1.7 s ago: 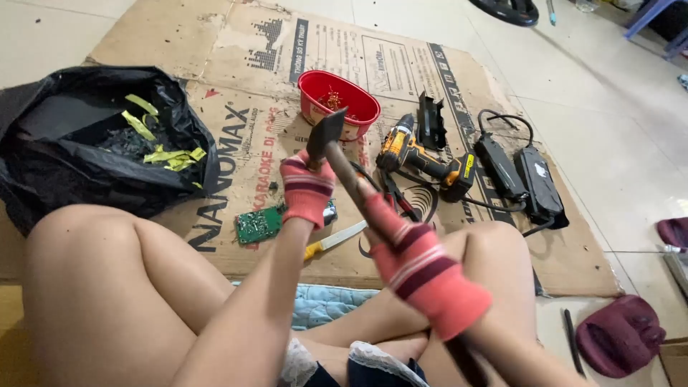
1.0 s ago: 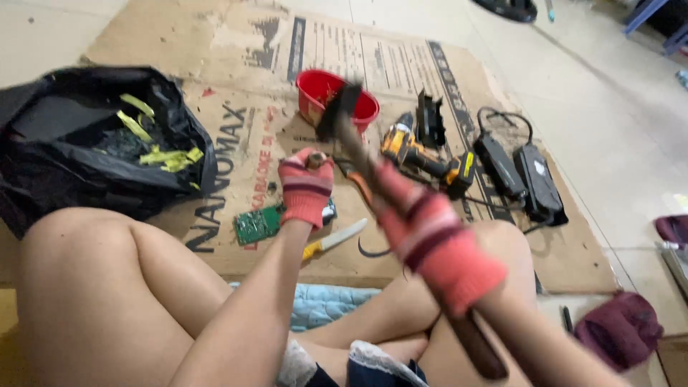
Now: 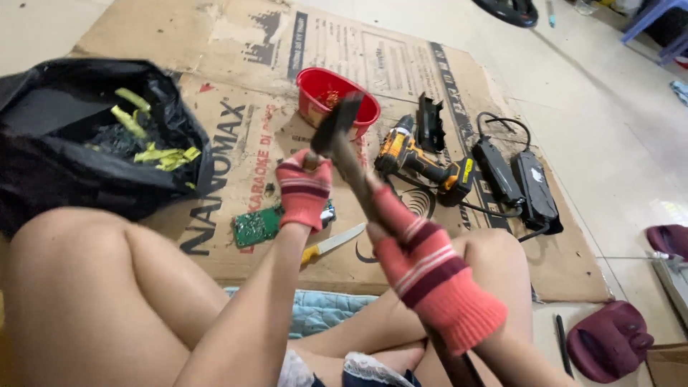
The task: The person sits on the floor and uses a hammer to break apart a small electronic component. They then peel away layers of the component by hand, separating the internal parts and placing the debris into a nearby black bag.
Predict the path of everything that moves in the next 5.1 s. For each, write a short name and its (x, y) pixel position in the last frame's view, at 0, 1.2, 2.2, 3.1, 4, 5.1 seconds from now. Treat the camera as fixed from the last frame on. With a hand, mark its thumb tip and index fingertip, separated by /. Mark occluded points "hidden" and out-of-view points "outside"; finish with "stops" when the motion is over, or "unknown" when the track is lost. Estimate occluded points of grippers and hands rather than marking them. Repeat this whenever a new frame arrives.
wooden-handled hammer: (382, 215) (388, 218) (402, 202) (412, 208) stops
screwdriver with wrapped wooden handle: (311, 164) (318, 177) (196, 180) (229, 217) (233, 218) (236, 219)
small yellow and black transformer: hidden hidden (295, 226) (317, 230) (341, 238) (345, 243)
left hand: (326, 164)/(328, 162) (337, 168)/(335, 167) (197, 185)/(218, 182) (218, 179)/(222, 203) (216, 175)/(234, 201) (221, 182)/(229, 200)
right hand: (374, 240)/(365, 187) (390, 248)/(378, 193) (382, 201)/(383, 168) (306, 251)/(320, 227) (328, 259)/(340, 222) (328, 264)/(353, 248)

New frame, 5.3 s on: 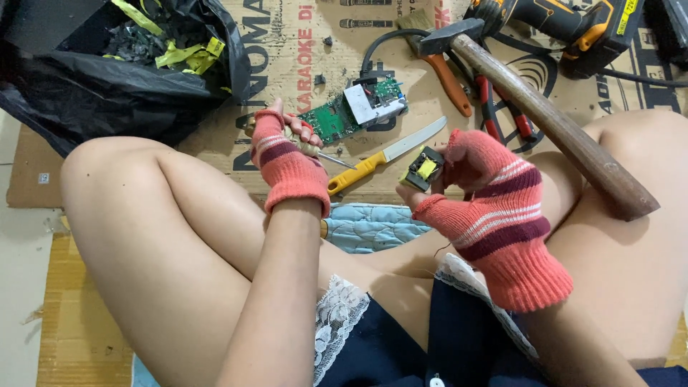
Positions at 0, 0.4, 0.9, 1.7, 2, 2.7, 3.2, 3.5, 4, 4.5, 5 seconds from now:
screwdriver with wrapped wooden handle: (292, 141) (342, 110) (393, 144) (333, 117) (332, 120) (383, 150) (388, 148) (344, 128) (347, 137) (356, 145) (334, 132)
small yellow and black transformer: (425, 169) (426, 162) (437, 163) (443, 149) (457, 145) (418, 153) (415, 139) (380, 117) (396, 123) (392, 134) (377, 121)
left hand: (266, 101)/(281, 122) (370, 120)/(371, 113) (428, 163)/(407, 156) (364, 115)/(360, 117) (375, 117)/(367, 122) (419, 169)/(412, 151) (413, 147)/(408, 146) (373, 131)/(372, 108) (390, 136)/(387, 104) (392, 154)/(392, 127) (380, 124)/(377, 106)
right hand: (402, 196)/(439, 177) (407, 193)/(439, 167) (419, 190)/(440, 161) (430, 181)/(437, 128) (441, 182)/(444, 126) (430, 161)/(436, 160) (458, 146)/(462, 155) (437, 140)/(438, 151) (429, 123)/(441, 79) (408, 151)/(420, 143) (387, 162)/(396, 163)

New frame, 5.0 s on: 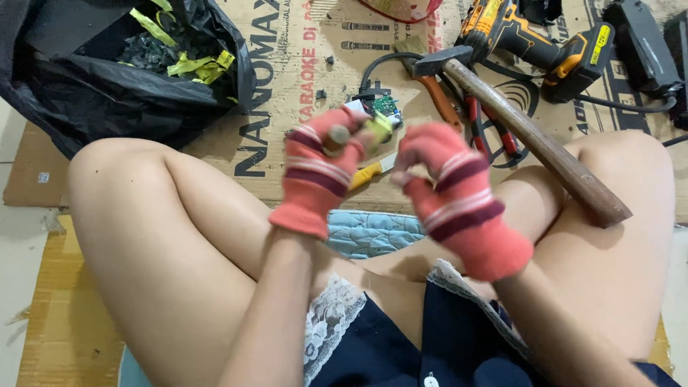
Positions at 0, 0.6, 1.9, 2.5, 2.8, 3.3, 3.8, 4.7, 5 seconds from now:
screwdriver with wrapped wooden handle: (337, 139) (345, 150) hidden (357, 183) stops
small yellow and black transformer: (377, 130) (381, 140) (408, 134) (418, 168) (431, 179) (437, 195) (433, 197) (424, 187) (421, 185)
left hand: (380, 133)/(378, 116) (386, 152)/(383, 126) (370, 173)/(350, 121) (410, 188)/(426, 136) (415, 196)/(434, 161) (422, 201)/(435, 176) (422, 193)/(428, 176) (433, 206)/(438, 172) (427, 201)/(423, 168)
right hand: (386, 169)/(395, 170) (388, 143)/(406, 147) (392, 141)/(419, 87) (443, 192)/(437, 175) (449, 200)/(443, 185) (439, 201)/(439, 179) (433, 200)/(439, 199) (446, 190)/(436, 190) (448, 174)/(453, 190)

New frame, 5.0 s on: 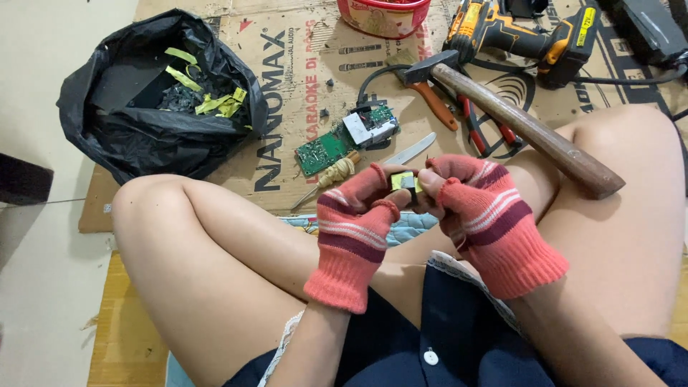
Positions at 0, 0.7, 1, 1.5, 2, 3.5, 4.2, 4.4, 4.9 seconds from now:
small yellow and black transformer: (404, 184) (346, 172) (378, 170) (397, 189) (395, 179) (396, 175) (382, 166) (378, 167) (355, 155)
strip of yellow tape: hidden (379, 190) (409, 183) (412, 190) (413, 184) (453, 181) (448, 183) (448, 193) (403, 183)
left hand: (412, 198)/(408, 169) (330, 175)/(339, 165) (347, 164)/(352, 153) (392, 207)/(383, 169) (406, 202)/(411, 170) (398, 194)/(412, 157) (350, 160)/(365, 145) (347, 159)/(362, 146) (330, 142)/(349, 132)
right hand: (426, 170)/(432, 184) (406, 189)/(401, 205) (480, 152)/(415, 181) (410, 177)/(410, 190) (432, 187)/(419, 190) (502, 135)/(495, 138) (410, 178)/(407, 186) (411, 192)/(401, 193) (413, 175)/(401, 147)

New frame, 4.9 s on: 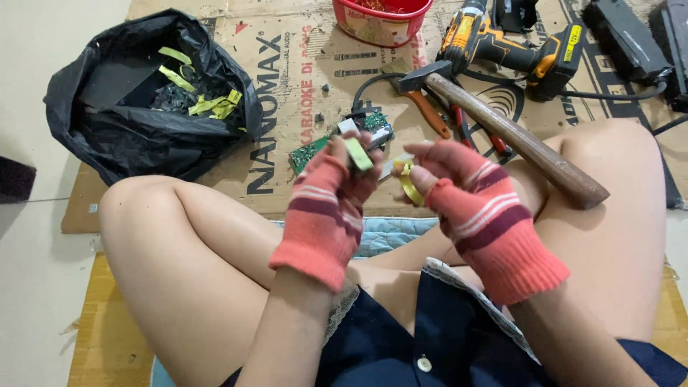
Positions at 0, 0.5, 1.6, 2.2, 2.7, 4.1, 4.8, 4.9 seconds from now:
small yellow and black transformer: (358, 155) (289, 167) hidden hidden (343, 127) (403, 169) (419, 195) (417, 195)
strip of yellow tape: (409, 183) (316, 111) (183, 62) (170, 65) (171, 85) stops
left hand: (333, 141)/(352, 132) (274, 143)/(283, 136) (170, 69)/(149, 71) (157, 66)/(147, 47) (343, 142)/(343, 107) (412, 166)/(420, 153) (391, 161)/(414, 193) (389, 161)/(415, 188)
right hand: (415, 177)/(403, 149) (308, 127)/(308, 82) (216, 89)/(203, 83) (276, 106)/(272, 101) (409, 126)/(382, 136) (442, 185)/(424, 193) (428, 207)/(409, 174) (426, 208)/(407, 178)

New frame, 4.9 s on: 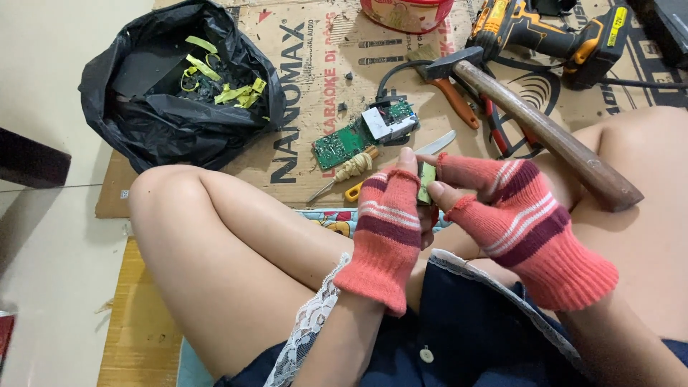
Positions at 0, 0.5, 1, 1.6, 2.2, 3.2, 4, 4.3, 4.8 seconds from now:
small yellow and black transformer: (426, 183) (423, 180) (416, 185) (416, 187) (415, 187) (414, 190) (413, 190) (410, 193) (410, 185)
left hand: (399, 149)/(424, 176) (394, 147)/(422, 162) (388, 154)/(416, 169) (391, 153)/(414, 171) (386, 155)/(410, 174) (385, 155)/(410, 172) (385, 158)/(406, 167) (383, 158)/(404, 168) (387, 156)/(405, 183)
right hand: (435, 196)/(417, 165) (433, 194)/(414, 166) (427, 200)/(404, 168) (426, 197)/(409, 166) (427, 197)/(416, 187) (421, 199)/(410, 187) (423, 202)/(410, 176) (425, 208)/(411, 200) (429, 205)/(429, 190)

